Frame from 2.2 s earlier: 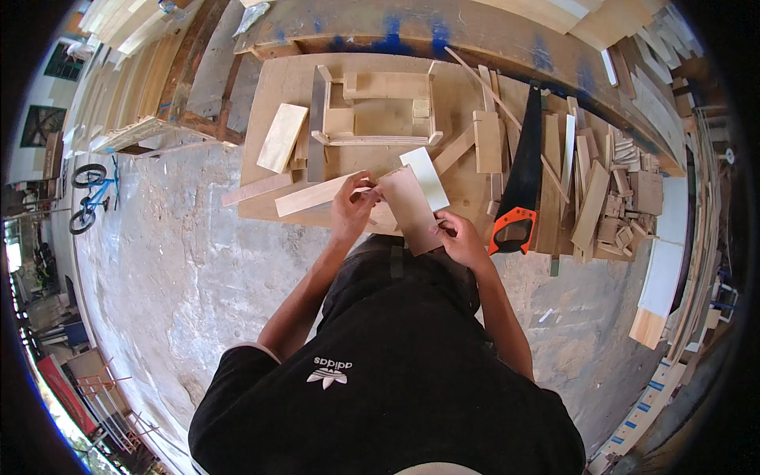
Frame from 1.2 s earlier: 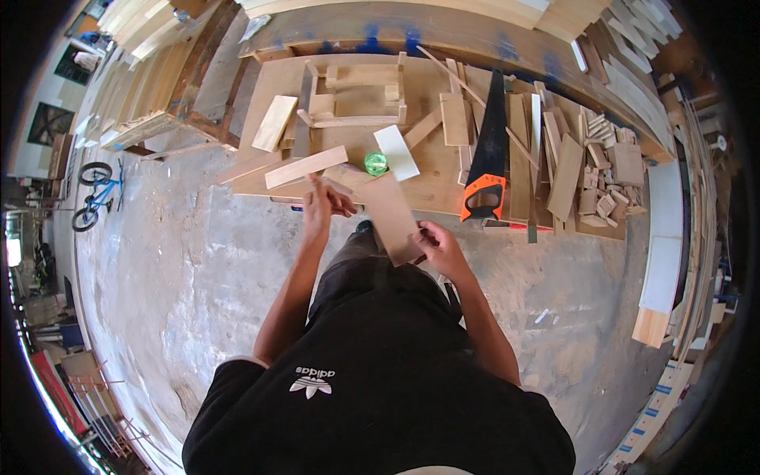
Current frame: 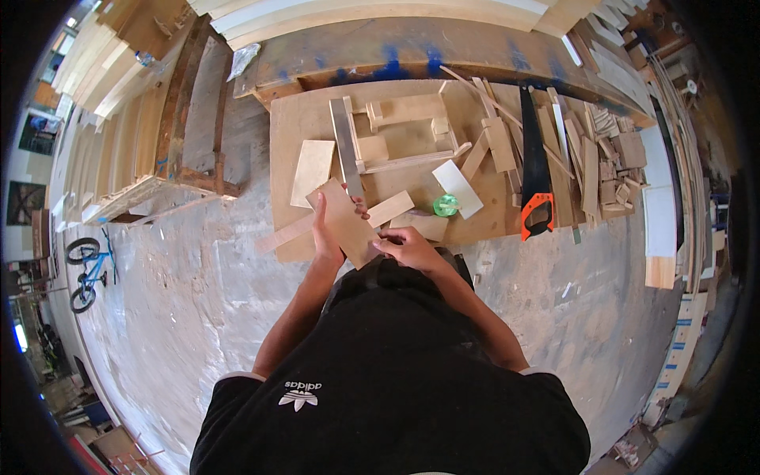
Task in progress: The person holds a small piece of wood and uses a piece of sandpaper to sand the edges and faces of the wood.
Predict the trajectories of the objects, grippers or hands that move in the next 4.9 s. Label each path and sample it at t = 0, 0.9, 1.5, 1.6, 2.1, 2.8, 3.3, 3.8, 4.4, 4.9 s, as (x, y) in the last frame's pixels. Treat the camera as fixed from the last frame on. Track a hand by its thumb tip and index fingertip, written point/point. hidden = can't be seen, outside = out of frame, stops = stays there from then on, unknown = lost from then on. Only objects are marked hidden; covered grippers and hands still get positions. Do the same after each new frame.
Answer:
thin rectangular plywood piece: (346, 222) (307, 215) (333, 227) (347, 223) (488, 246) (564, 291) (538, 289) (529, 296) (523, 292) (523, 292)
wooden sanding block with sandpaper: (419, 224) (410, 224) (418, 235) (430, 237) (546, 221) (588, 291) (583, 309) (567, 311) (568, 310) (567, 299)
left hand: (317, 193)/(346, 186) (279, 190)/(317, 184) (310, 200)/(350, 197) (325, 195)/(364, 194) (483, 208)/(505, 230) (587, 270)/(579, 283) (557, 260)/(550, 289) (541, 281)/(532, 298) (539, 269)/(544, 280) (545, 269)/(549, 278)
right hand: (374, 242)/(374, 245) (412, 238)/(418, 219) (417, 246)/(425, 223) (422, 240)/(431, 219) (535, 228)/(554, 205) (581, 296)/(595, 288) (570, 310)/(589, 303) (555, 314)/(571, 308) (546, 303)/(568, 300) (551, 300)/(575, 296)

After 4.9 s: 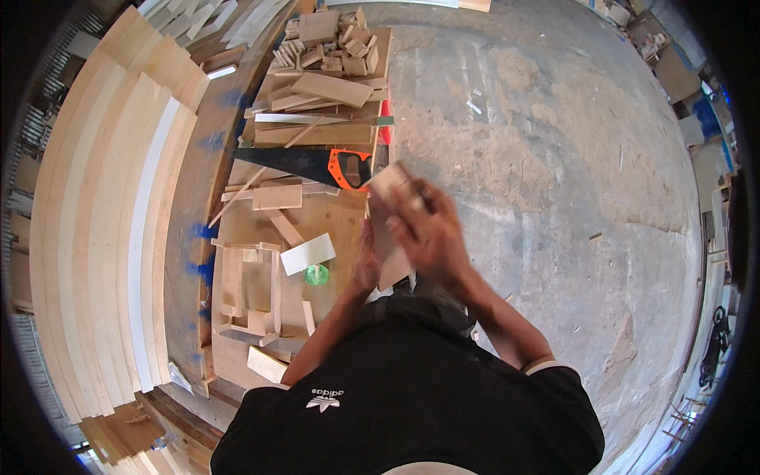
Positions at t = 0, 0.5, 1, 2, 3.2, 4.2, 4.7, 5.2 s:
thin rectangular plywood piece: (387, 247) (392, 239) (383, 255) (379, 259) (381, 245) (386, 230) stops
wooden sanding block with sandpaper: (401, 198) (423, 181) (406, 211) (389, 218) (414, 249) (417, 201) (420, 215) (449, 186)
left hand: (363, 222)/(387, 202) (357, 226)/(394, 208) (357, 251)/(395, 231) (355, 246)/(387, 216) (371, 261)/(403, 235) (371, 233)/(397, 214) (399, 245)/(395, 211) (389, 267)/(386, 208)
right hand: (398, 221)/(401, 186) (415, 202)/(421, 175) (409, 250)/(409, 212) (387, 253)/(389, 217) (420, 295)/(424, 245) (413, 231)/(418, 191) (432, 247)/(425, 201) (454, 213)/(452, 178)

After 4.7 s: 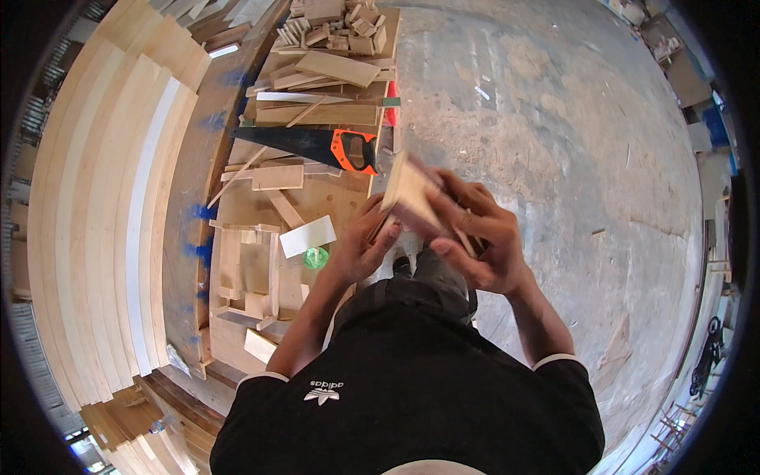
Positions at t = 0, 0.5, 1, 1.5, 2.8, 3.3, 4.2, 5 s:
thin rectangular plywood piece: (381, 223) (384, 221) (376, 218) (384, 211) (386, 227) (385, 232) (394, 227) (397, 231)
wooden sanding block with sandpaper: (425, 204) (457, 174) (423, 226) (442, 192) (468, 167) (432, 218) (437, 198) (466, 184)
left hand: (401, 234)/(398, 197) (390, 256)/(388, 194) (390, 246)/(386, 187) (383, 244)/(385, 188) (388, 257)/(383, 205) (390, 261)/(381, 211) (396, 263)/(386, 216) (398, 262)/(394, 217)
right hand: (437, 239)/(431, 189) (461, 202)/(460, 166) (443, 254)/(430, 225) (448, 225)/(443, 192) (467, 201)/(461, 171) (434, 271)/(425, 246) (446, 230)/(442, 201) (461, 210)/(469, 176)

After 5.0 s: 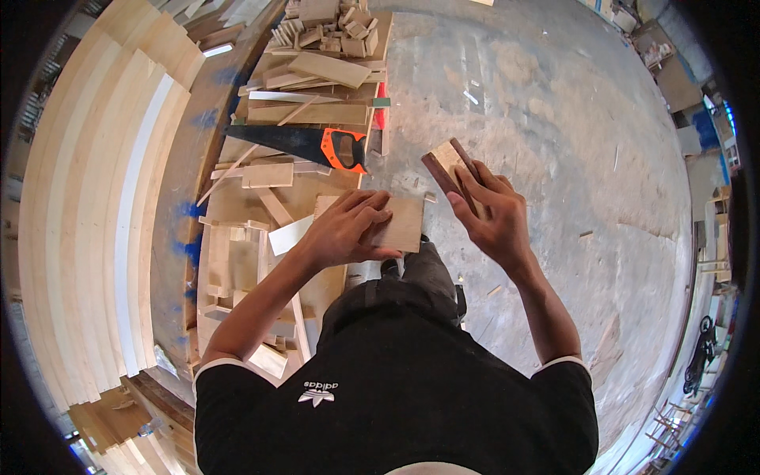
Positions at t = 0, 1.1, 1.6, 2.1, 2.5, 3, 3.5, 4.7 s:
thin rectangular plywood piece: (389, 223) (372, 227) (390, 217) (382, 207) (364, 219) (358, 229) hidden (368, 225)
wooden sanding block with sandpaper: (457, 177) (412, 219) (437, 180) (452, 166) (415, 208) (405, 215) (410, 224) (413, 224)
left hand: (390, 254)/(387, 209) (395, 252)/(380, 212) (396, 248)/(377, 209) (388, 237)/(365, 204) (387, 242)/(367, 211) (388, 248)/(365, 222) (390, 254)/(373, 218) (374, 265)/(358, 219)
right hand: (452, 202)/(460, 169) (425, 256)/(417, 219) (444, 215)/(440, 175) (452, 208)/(454, 157) (433, 252)/(427, 203) (420, 262)/(413, 208) (430, 261)/(412, 219) (440, 249)/(423, 201)

